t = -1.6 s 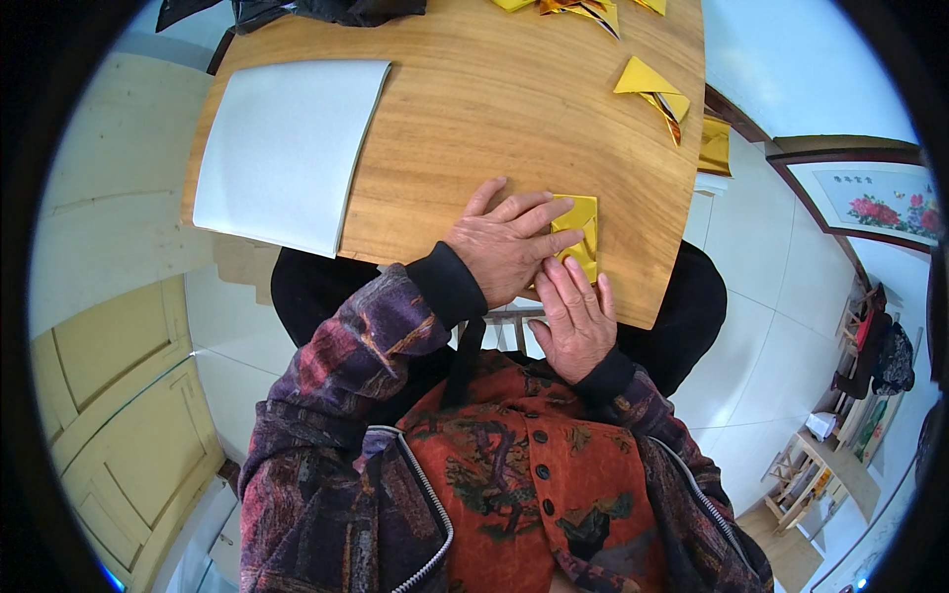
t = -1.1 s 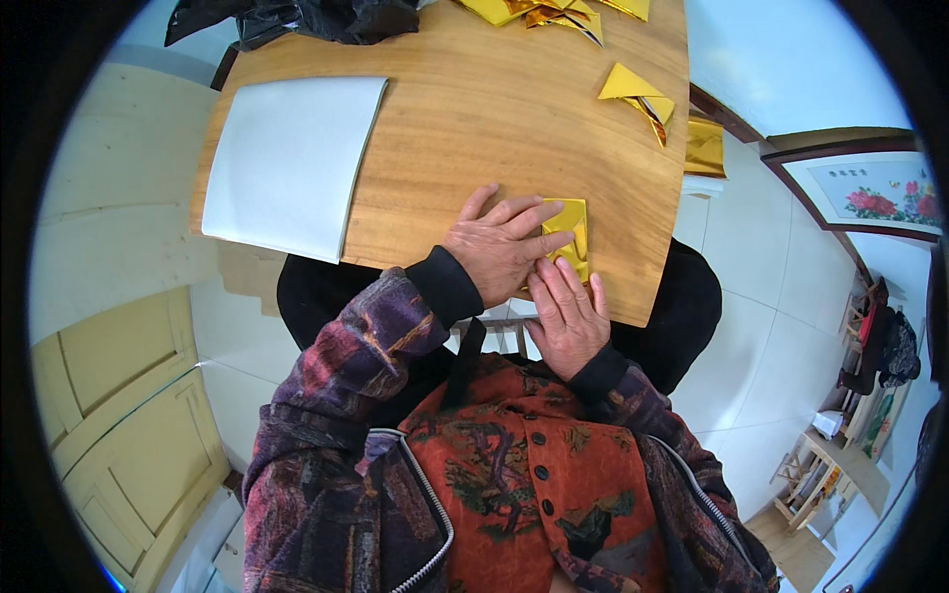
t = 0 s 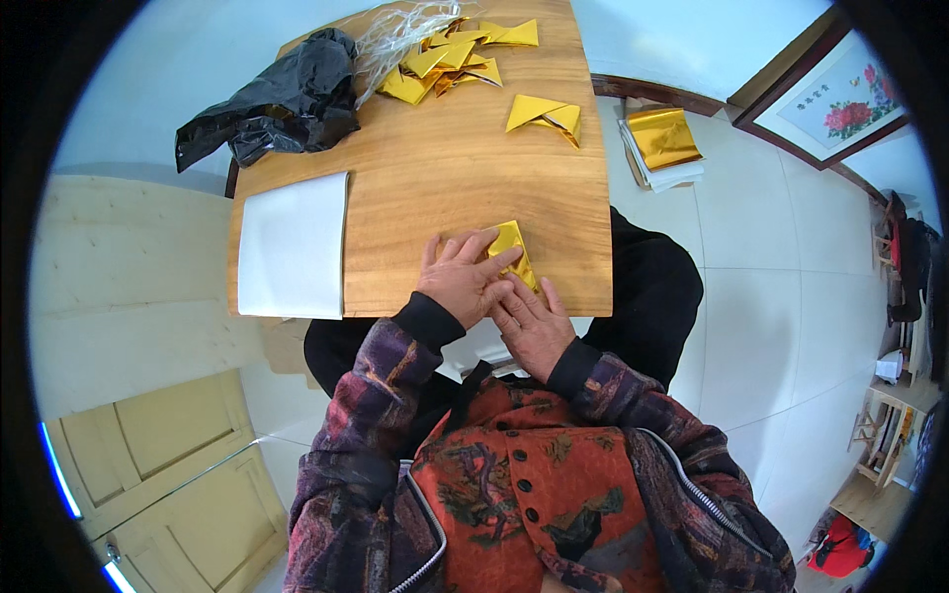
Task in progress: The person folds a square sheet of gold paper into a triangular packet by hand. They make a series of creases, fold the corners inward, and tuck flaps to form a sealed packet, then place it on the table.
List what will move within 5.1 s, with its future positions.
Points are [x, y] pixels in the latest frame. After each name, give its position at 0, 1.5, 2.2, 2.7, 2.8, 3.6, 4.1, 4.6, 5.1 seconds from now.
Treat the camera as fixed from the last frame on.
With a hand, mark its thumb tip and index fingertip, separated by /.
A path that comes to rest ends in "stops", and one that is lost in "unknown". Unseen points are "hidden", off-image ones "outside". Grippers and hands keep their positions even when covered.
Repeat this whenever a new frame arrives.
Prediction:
right hand: [507, 330]/[486, 299] [533, 277]/[541, 290] [524, 346]/[514, 288] [534, 335]/[513, 297] [536, 335]/[512, 296] [533, 336]/[504, 299] [535, 338]/[508, 296] [524, 349]/[512, 289] [511, 335]/[516, 270]

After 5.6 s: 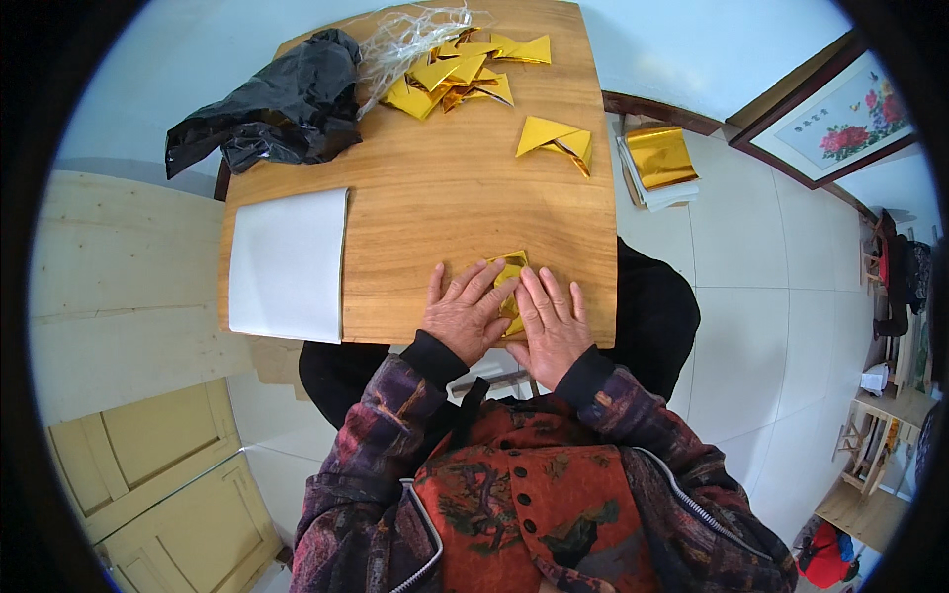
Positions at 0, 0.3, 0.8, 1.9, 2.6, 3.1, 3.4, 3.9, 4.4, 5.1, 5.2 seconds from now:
folded gold foil paper: [512, 292] [512, 290] [519, 286] [513, 277] [515, 281] [521, 280] stops
left hand: [505, 322]/[513, 278] [505, 319]/[513, 274] [505, 319]/[510, 265] [503, 367]/[516, 330] [489, 322]/[491, 290] [522, 335]/[512, 285] [527, 314]/[522, 258] [524, 301]/[532, 260] [519, 294]/[533, 262] [519, 302]/[530, 259] [519, 306]/[531, 259]
right hand: [509, 349]/[520, 289] [509, 360]/[519, 283] [515, 350]/[498, 290] [519, 339]/[499, 289] [521, 340]/[528, 268] [554, 296]/[559, 282] [546, 290]/[554, 278] [545, 294]/[544, 275] [529, 327]/[535, 285] [513, 382]/[499, 333] [516, 383]/[511, 325]

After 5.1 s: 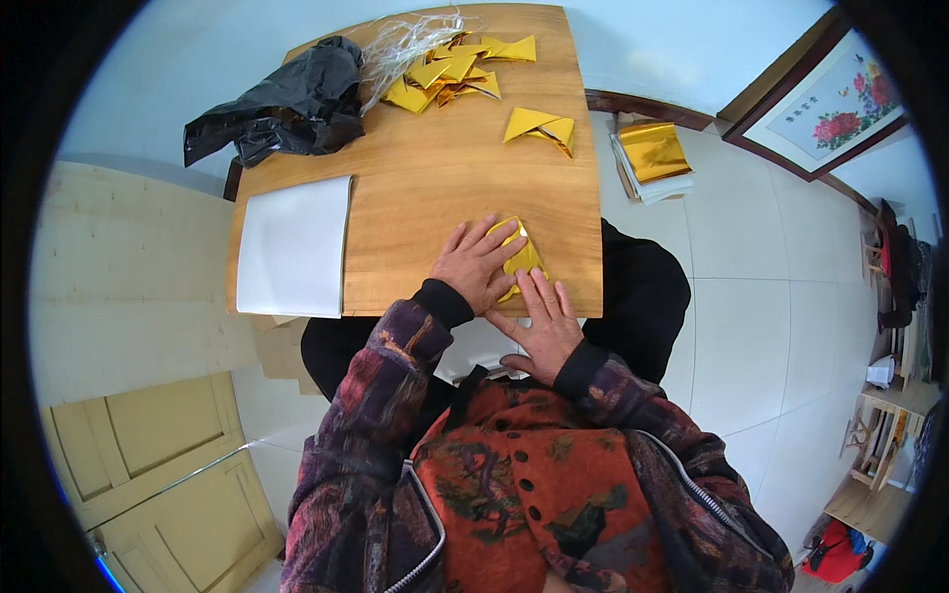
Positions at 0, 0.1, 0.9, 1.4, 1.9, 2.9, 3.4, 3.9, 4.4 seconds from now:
left hand: [511, 280]/[521, 239] [511, 284]/[521, 239] [507, 299]/[524, 241] [506, 300]/[524, 241] [509, 302]/[523, 239] [524, 300]/[522, 230] [526, 295]/[523, 229] [523, 317]/[519, 238] [469, 315]/[446, 263]
right hand: [507, 359]/[491, 307] [509, 360]/[502, 300] [527, 344]/[552, 272] [517, 345]/[519, 280] [513, 330]/[519, 266] [516, 332]/[520, 267] [519, 338]/[514, 276] [530, 329]/[523, 283] [559, 289]/[552, 279]

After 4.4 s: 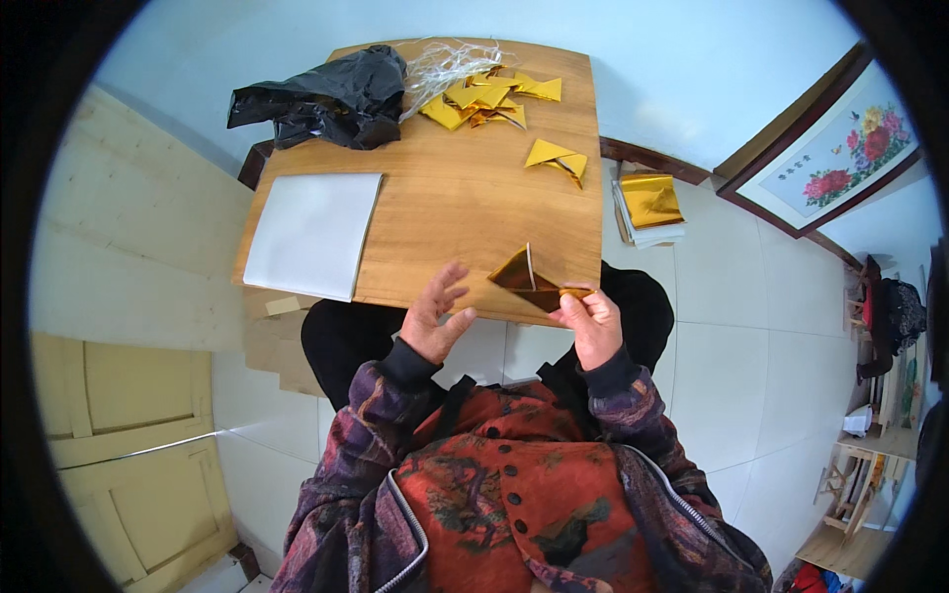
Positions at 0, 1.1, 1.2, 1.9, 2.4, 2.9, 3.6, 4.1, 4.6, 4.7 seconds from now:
folded gold foil paper: [531, 285] [503, 306] [502, 306] [505, 305] [503, 285] [493, 268] [490, 264] [516, 297] stops
left hand: [476, 315]/[460, 266] [481, 317]/[485, 300] [480, 316]/[484, 299] [487, 309]/[477, 275] [503, 287]/[511, 286] [500, 273]/[499, 265] [498, 270]/[493, 262] [520, 294]/[522, 298] [514, 277]/[527, 284] [514, 277]/[528, 284]
right hand: [560, 299]/[554, 291] [544, 317]/[531, 304] [542, 318]/[530, 309] [540, 322]/[542, 314] [530, 326]/[528, 312] [525, 337]/[535, 321] [535, 320]/[539, 321] [541, 306]/[546, 300] [544, 312]/[553, 295] [545, 312]/[553, 294]

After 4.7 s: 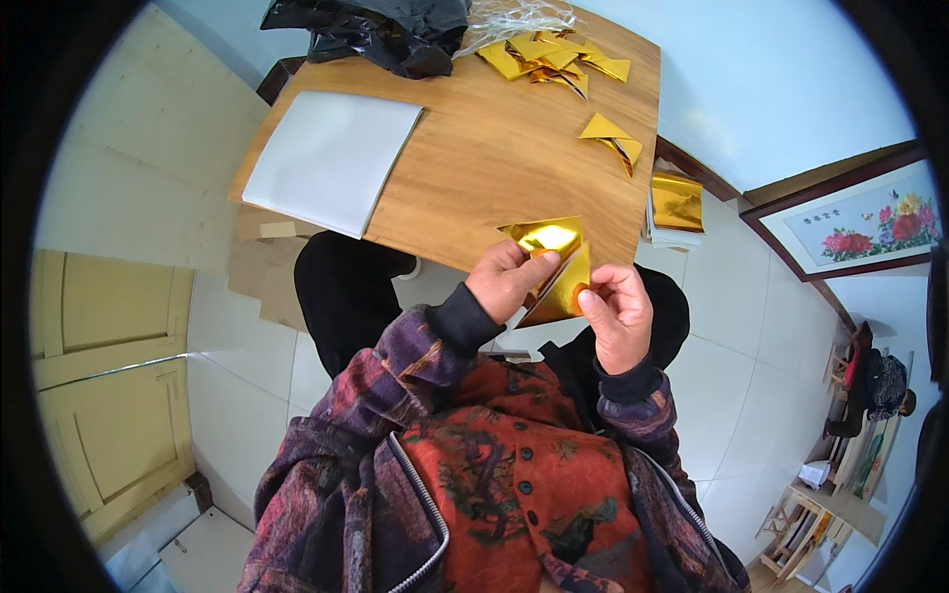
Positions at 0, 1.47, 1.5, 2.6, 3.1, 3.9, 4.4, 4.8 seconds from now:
folded gold foil paper: [555, 268] [580, 286] [580, 286] [546, 250] stops
left hand: [555, 252]/[565, 261] [516, 302]/[514, 286] [516, 304]/[514, 287] [530, 238]/[541, 229] [521, 259]/[524, 259] [524, 262]/[527, 256] [522, 275]/[526, 260] [532, 269]/[527, 254]
right hand: [579, 296]/[590, 279] [593, 311]/[587, 306] [593, 311]/[587, 306] [556, 276]/[561, 275] [554, 261]/[564, 267] stops

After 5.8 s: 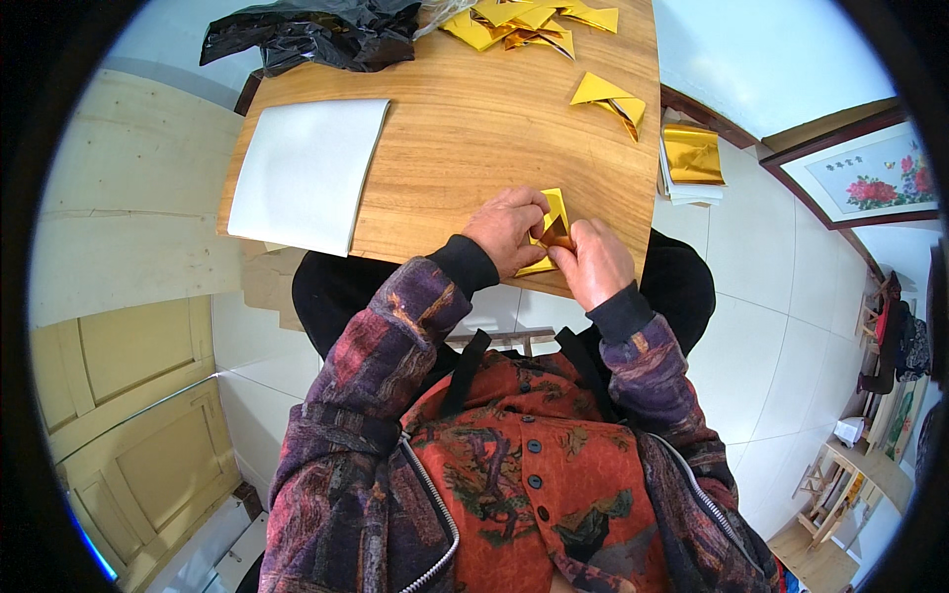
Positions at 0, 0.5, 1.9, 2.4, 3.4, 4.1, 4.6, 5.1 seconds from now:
left hand: [538, 252]/[533, 236] [537, 252]/[530, 236] [536, 254]/[555, 221] stops
right hand: [554, 252]/[573, 243] [554, 251]/[572, 243] [557, 259]/[560, 230] [559, 258]/[561, 231] [557, 259]/[565, 224] [545, 265]/[568, 221] [531, 272]/[570, 216] [520, 272]/[570, 211]

